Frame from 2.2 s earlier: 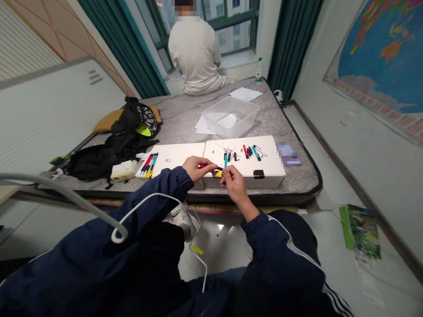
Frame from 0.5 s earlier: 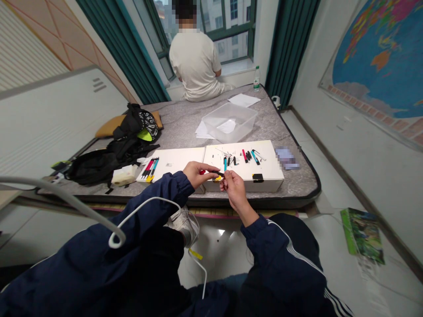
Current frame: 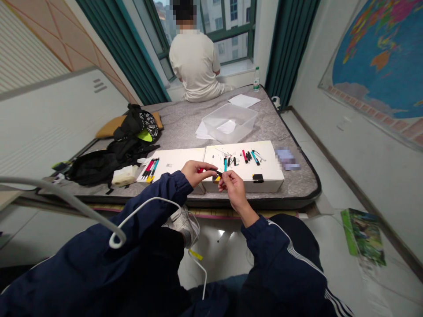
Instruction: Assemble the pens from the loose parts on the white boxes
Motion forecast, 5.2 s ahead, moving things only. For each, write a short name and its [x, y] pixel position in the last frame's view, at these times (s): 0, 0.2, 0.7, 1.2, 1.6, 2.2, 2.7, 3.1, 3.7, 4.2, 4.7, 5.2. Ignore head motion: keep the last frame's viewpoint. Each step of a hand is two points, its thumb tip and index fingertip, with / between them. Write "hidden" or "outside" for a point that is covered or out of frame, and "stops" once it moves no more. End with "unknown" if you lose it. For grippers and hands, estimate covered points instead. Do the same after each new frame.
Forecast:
red pen barrel: [201, 170] [201, 172] [199, 163] [204, 168] [206, 171] [198, 157] [199, 161] [192, 167] [189, 170] [191, 170] [194, 171] [197, 168]
black pen grip section: [219, 173] [220, 175] [228, 165] [220, 170] [215, 172] [232, 167] hidden hidden hidden hidden hidden hidden
thin pen refill: hidden hidden hidden hidden hidden hidden hidden hidden [208, 170] [201, 169] [197, 170] [202, 165]
left hand: [216, 173]/[217, 169] [217, 175]/[217, 171] [204, 171]/[210, 160] [210, 173]/[216, 165] [216, 175]/[218, 171] [207, 158]/[206, 156] [204, 162]/[204, 160] [194, 171]/[194, 169] [190, 175]/[192, 172] [192, 176]/[194, 172] [195, 177]/[197, 172] [202, 172]/[203, 170]
right hand: [225, 174]/[222, 178] [226, 174]/[222, 181] [233, 171]/[232, 172] [226, 176]/[226, 172] [221, 178]/[219, 178] [231, 173]/[230, 170] [222, 174]/[225, 174] [226, 174]/[225, 172] [215, 169]/[215, 170] [210, 166]/[208, 168] [204, 167]/[202, 167] [198, 165]/[203, 165]

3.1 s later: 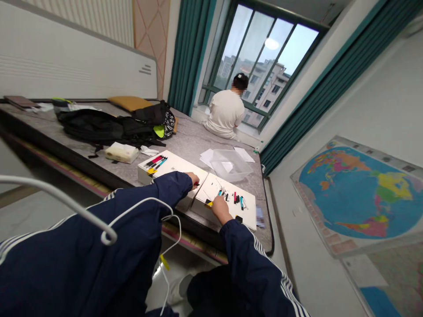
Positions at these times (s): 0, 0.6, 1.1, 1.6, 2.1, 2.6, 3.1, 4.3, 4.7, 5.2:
red pen barrel: [196, 183] [193, 184] [195, 185] [198, 187] [204, 187] [205, 186] [203, 179] [199, 189] stops
thin pen refill: hidden [210, 192] [208, 189] [206, 189] [210, 187] [209, 186] [209, 181] [207, 186] stops
left hand: [197, 187]/[196, 185] [192, 189]/[193, 186] [194, 190]/[195, 187] [196, 192]/[199, 189] [206, 192]/[207, 191] [207, 191]/[207, 190] [207, 184]/[208, 182] [200, 193]/[201, 190] stops
right hand: [217, 203]/[216, 201] [216, 195]/[215, 196] [216, 192]/[213, 192] [213, 190]/[210, 189] [210, 186]/[210, 187] [209, 184]/[211, 188] [212, 182]/[214, 178] [222, 199]/[224, 200] [228, 192]/[227, 191] [224, 193]/[223, 193]

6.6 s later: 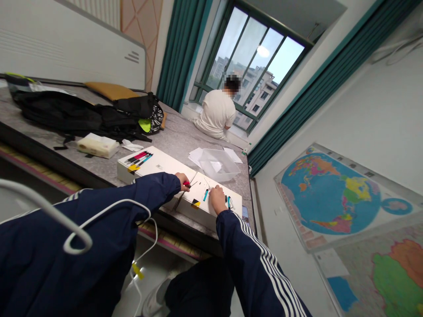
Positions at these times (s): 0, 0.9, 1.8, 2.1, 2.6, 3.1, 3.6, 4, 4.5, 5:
right hand: [211, 193]/[212, 193] [214, 194]/[214, 193] [215, 195]/[214, 195] [214, 196]/[214, 196] [215, 195]/[213, 194] [213, 195]/[212, 194] [196, 227]/[193, 228] [194, 225]/[192, 225] [215, 200]/[214, 201] [201, 180]/[200, 179]

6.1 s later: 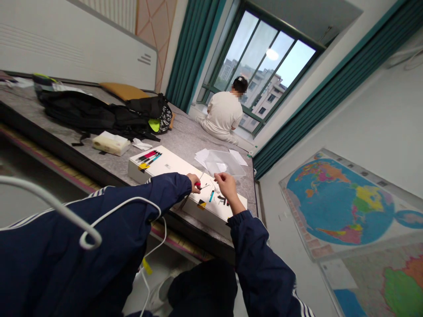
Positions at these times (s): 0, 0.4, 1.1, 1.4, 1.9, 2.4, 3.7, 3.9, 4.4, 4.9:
red pen barrel: [198, 186] [196, 184] [192, 185] [192, 184] [192, 185] [191, 184] [201, 178] [195, 172] [203, 187] [204, 187]
black pen grip section: hidden hidden hidden hidden hidden hidden [211, 191] [213, 194] [213, 189] [205, 180]
left hand: [199, 193]/[198, 189] [198, 192]/[197, 188] [194, 192]/[193, 188] [194, 191]/[192, 188] [193, 192]/[192, 188] [192, 189]/[192, 186] [206, 182]/[208, 183] [205, 170]/[206, 174] [210, 192]/[211, 192] [207, 190]/[209, 189]
right hand: [215, 175]/[214, 179] [226, 196]/[225, 197] [222, 193]/[220, 190] [221, 194]/[218, 192] [219, 188]/[218, 189] [219, 184]/[215, 183] [216, 187]/[214, 188] [218, 189]/[217, 189] [217, 185]/[216, 185] [225, 179]/[223, 177]

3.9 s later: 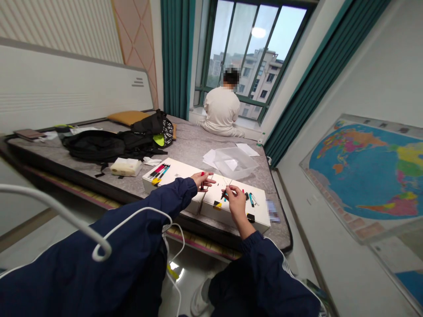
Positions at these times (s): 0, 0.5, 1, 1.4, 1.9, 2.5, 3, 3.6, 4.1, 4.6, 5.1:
red pen barrel: [202, 175] [213, 188] [214, 188] [208, 184] [207, 185] [207, 185] [209, 189] [216, 200] [210, 196] [212, 203] [217, 203]
black pen grip section: [224, 193] [223, 188] [214, 181] [208, 177] [207, 178] [206, 179] [210, 181] [220, 195] [221, 215] [218, 204] [218, 203]
left hand: [211, 172]/[214, 175] [220, 192]/[222, 192] [218, 191]/[220, 189] [213, 186]/[214, 184] [212, 187]/[213, 186] [211, 189]/[212, 187] [213, 192]/[214, 191] [221, 207]/[221, 207] [216, 198]/[216, 199] [212, 207]/[214, 207] [215, 210]/[218, 204]
right hand: [228, 187]/[227, 187] [225, 184]/[225, 184] [233, 176]/[231, 174] [239, 194]/[237, 193] [232, 191]/[230, 192] [233, 190]/[231, 189] [229, 193]/[231, 190] [224, 192]/[220, 192] [220, 206]/[218, 211] [218, 208]/[217, 213] [219, 206]/[221, 211]

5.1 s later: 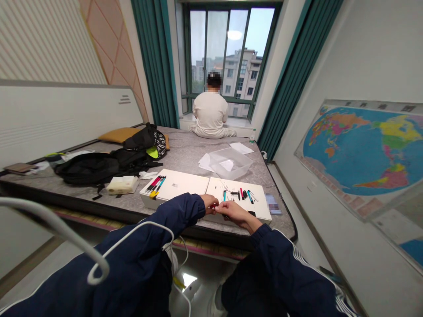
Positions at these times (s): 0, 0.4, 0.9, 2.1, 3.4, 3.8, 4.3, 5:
red pen barrel: [215, 206] [215, 204] [206, 201] [210, 200] [211, 203] [211, 202] [217, 193] [215, 191]
black pen grip section: [216, 206] [215, 206] [215, 205] [218, 205] [218, 207] [218, 206] [224, 203] [221, 202]
left hand: [215, 213]/[216, 207] [216, 208]/[219, 208] [210, 203]/[210, 202] [213, 204]/[214, 202] [213, 207]/[216, 204] [214, 206]/[217, 203] [214, 198]/[215, 184] [215, 187]/[214, 185]
right hand: [216, 209]/[219, 213] [217, 210]/[220, 205] [222, 208]/[221, 212] [224, 206]/[222, 211] [223, 205]/[220, 214] [223, 205]/[219, 213] [228, 203]/[225, 208] [224, 206]/[221, 209]

